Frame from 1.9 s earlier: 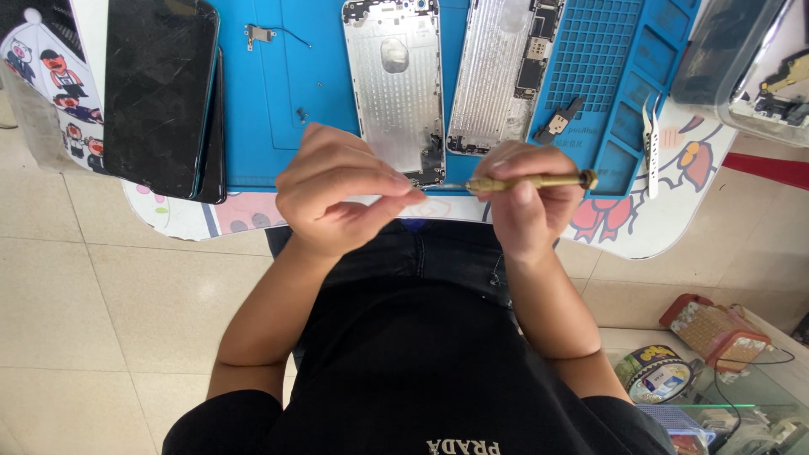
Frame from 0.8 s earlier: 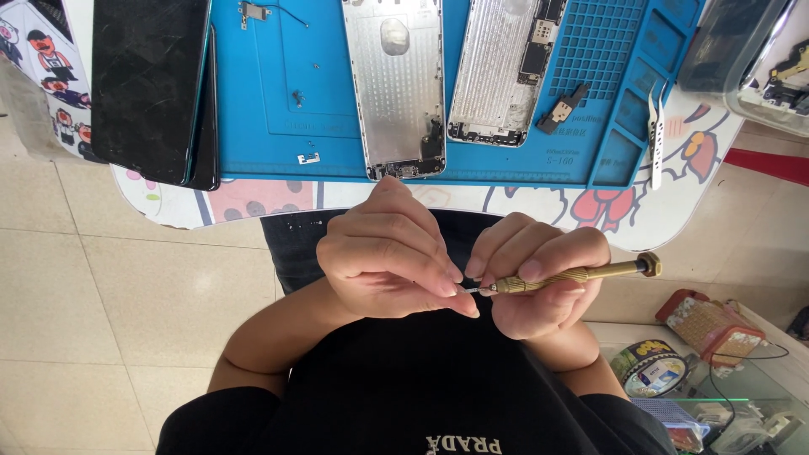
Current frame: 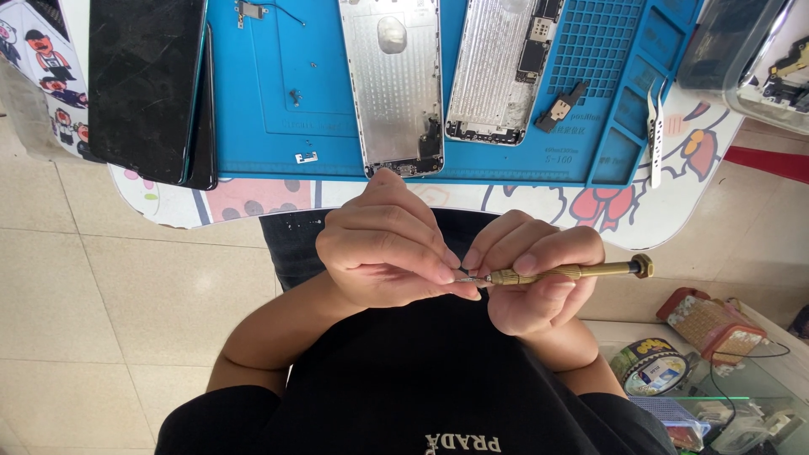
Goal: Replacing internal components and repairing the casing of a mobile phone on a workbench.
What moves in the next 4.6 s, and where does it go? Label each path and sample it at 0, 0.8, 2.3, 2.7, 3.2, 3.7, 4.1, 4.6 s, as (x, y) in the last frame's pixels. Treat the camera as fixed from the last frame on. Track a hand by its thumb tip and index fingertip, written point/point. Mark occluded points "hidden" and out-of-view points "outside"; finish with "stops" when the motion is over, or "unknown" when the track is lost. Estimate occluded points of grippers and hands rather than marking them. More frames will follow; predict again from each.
gold precision screwdriver: (559, 273) (555, 256) (552, 240) (550, 242) (550, 241) (547, 223) (517, 200) (507, 202)
left hand: (478, 299)/(446, 272) (477, 279)/(442, 241) (477, 268)/(456, 249) (475, 274)/(456, 252) (473, 273)/(454, 251) (420, 240)/(422, 213) (404, 192)/(430, 175) (414, 190)/(426, 173)
right hand: (566, 288)/(534, 256) (568, 264)/(531, 243) (557, 250)/(526, 230) (556, 252)/(524, 233) (557, 251)/(522, 232) (559, 228)/(526, 208) (473, 185)/(489, 179) (464, 181)/(471, 176)

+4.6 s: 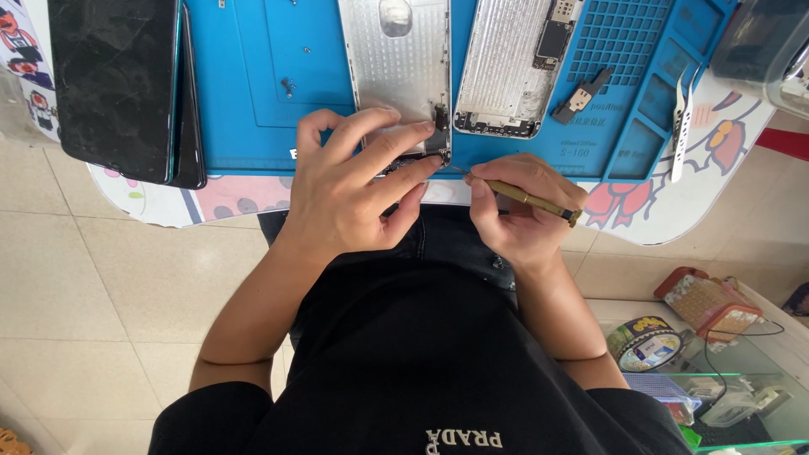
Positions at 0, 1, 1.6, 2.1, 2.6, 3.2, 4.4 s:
gold precision screwdriver: (522, 197) (509, 199) (486, 193) (480, 194) (468, 197) (466, 195) hidden
empty silver phone back housing: (397, 63) (394, 62) (387, 67) (381, 63) (375, 61) (377, 57) (384, 61)
left hand: (421, 184)/(435, 165) (421, 187)/(432, 169) (414, 188)/(425, 169) (439, 191)/(423, 168) (439, 185)/(439, 167) stops
right hand: (475, 174)/(484, 168) (468, 178)/(470, 167) (447, 177)/(462, 175) (439, 178)/(456, 175) (440, 186)/(453, 176) (428, 192)/(453, 140) (486, 198)/(488, 193)

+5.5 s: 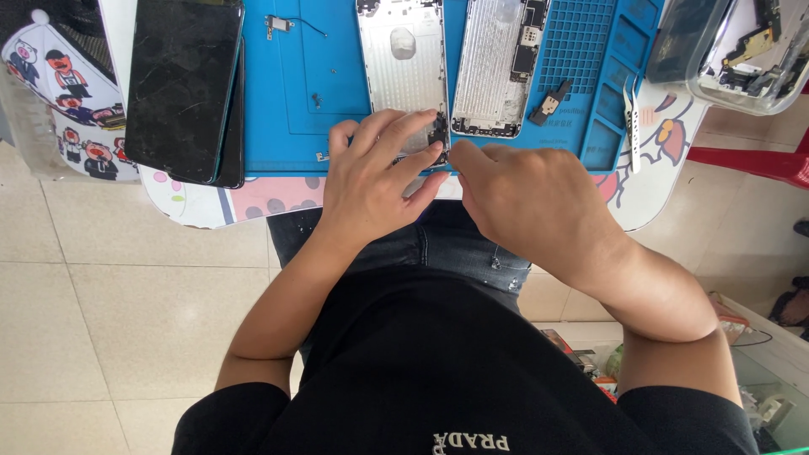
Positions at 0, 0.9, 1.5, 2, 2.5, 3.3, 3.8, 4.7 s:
gold precision screwdriver: hidden (468, 167) (498, 174) (498, 162) (525, 156) (500, 163) (497, 163) (501, 191)
right hand: (463, 180)/(474, 170) (463, 175)/(470, 151) (479, 182)/(481, 168) (461, 167)/(471, 152) (487, 154)/(486, 146) (451, 158)/(472, 146) (448, 161)/(469, 145) (472, 164)/(474, 151)

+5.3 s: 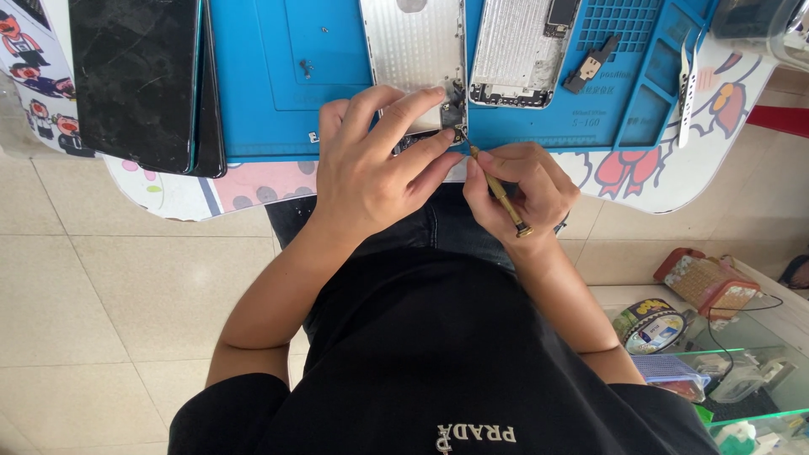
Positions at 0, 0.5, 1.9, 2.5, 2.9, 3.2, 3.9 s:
gold precision screwdriver: (498, 191) (497, 192) (499, 189) (531, 173) (523, 171) stops
right hand: (474, 155)/(489, 159) (472, 156)/(487, 163) (477, 154)/(490, 159) (496, 155)/(509, 155) (479, 161)/(489, 156) stops

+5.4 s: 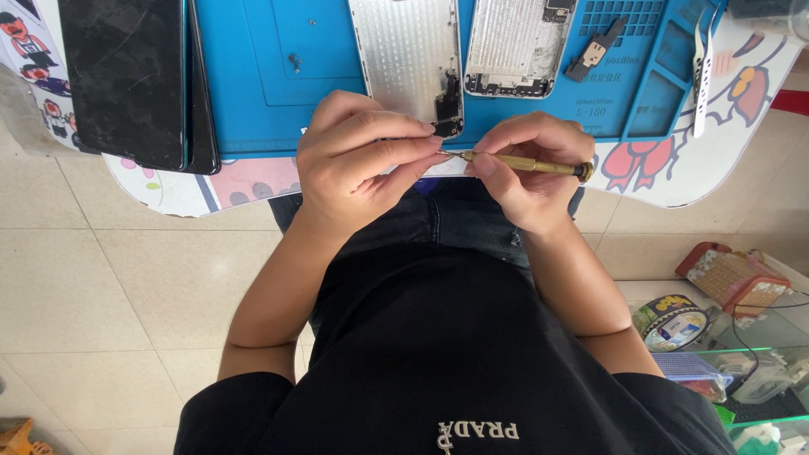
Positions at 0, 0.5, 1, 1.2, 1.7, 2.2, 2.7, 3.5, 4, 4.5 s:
gold precision screwdriver: (523, 163) (523, 161) (525, 163) (540, 154) (531, 136) (529, 135) (532, 131) (511, 139) (512, 138) (504, 134)
empty silver phone back housing: (406, 38) (406, 38) (406, 38) (406, 38) (398, 32) (401, 29) (402, 29) (405, 32) (398, 29) (398, 21)
left hand: (449, 152)/(436, 143) (449, 155)/(440, 144) (449, 158)/(438, 114) (446, 152)/(439, 125) (444, 142)/(440, 125) (448, 143)/(442, 126) (442, 144)/(440, 123) (441, 145)/(442, 129) (501, 166)/(476, 123) (498, 141)/(488, 116)
right hand: (481, 152)/(490, 147) (481, 150)/(488, 149) (483, 152)/(490, 150) (496, 145)/(496, 136) (485, 115)/(480, 116) (480, 115)/(482, 111) (476, 114)/(489, 115) (445, 124)/(476, 116) (465, 118)/(478, 113) (472, 140)/(500, 83)

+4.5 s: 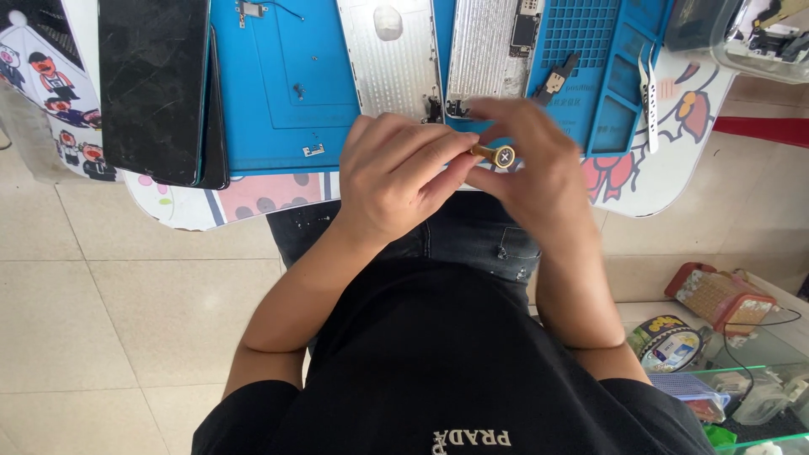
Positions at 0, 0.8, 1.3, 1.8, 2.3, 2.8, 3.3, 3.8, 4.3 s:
gold precision screwdriver: (484, 152) hidden hidden hidden hidden (512, 134) (555, 171) (557, 168) (528, 168)
left hand: (479, 158)/(469, 136) (441, 154)/(434, 147) (431, 164)/(427, 140) (428, 164)/(426, 141) (425, 165)/(414, 155) (436, 160)/(431, 137) (457, 157)/(463, 136) (468, 165)/(463, 134) (481, 247)/(423, 244)
right hand: (457, 158)/(479, 109) (463, 160)/(464, 140) (463, 152)/(477, 151) (452, 162)/(461, 141) (457, 160)/(460, 151) (490, 147)/(491, 129) (544, 161)/(552, 156) (552, 162)/(553, 158) (523, 165)/(529, 158)

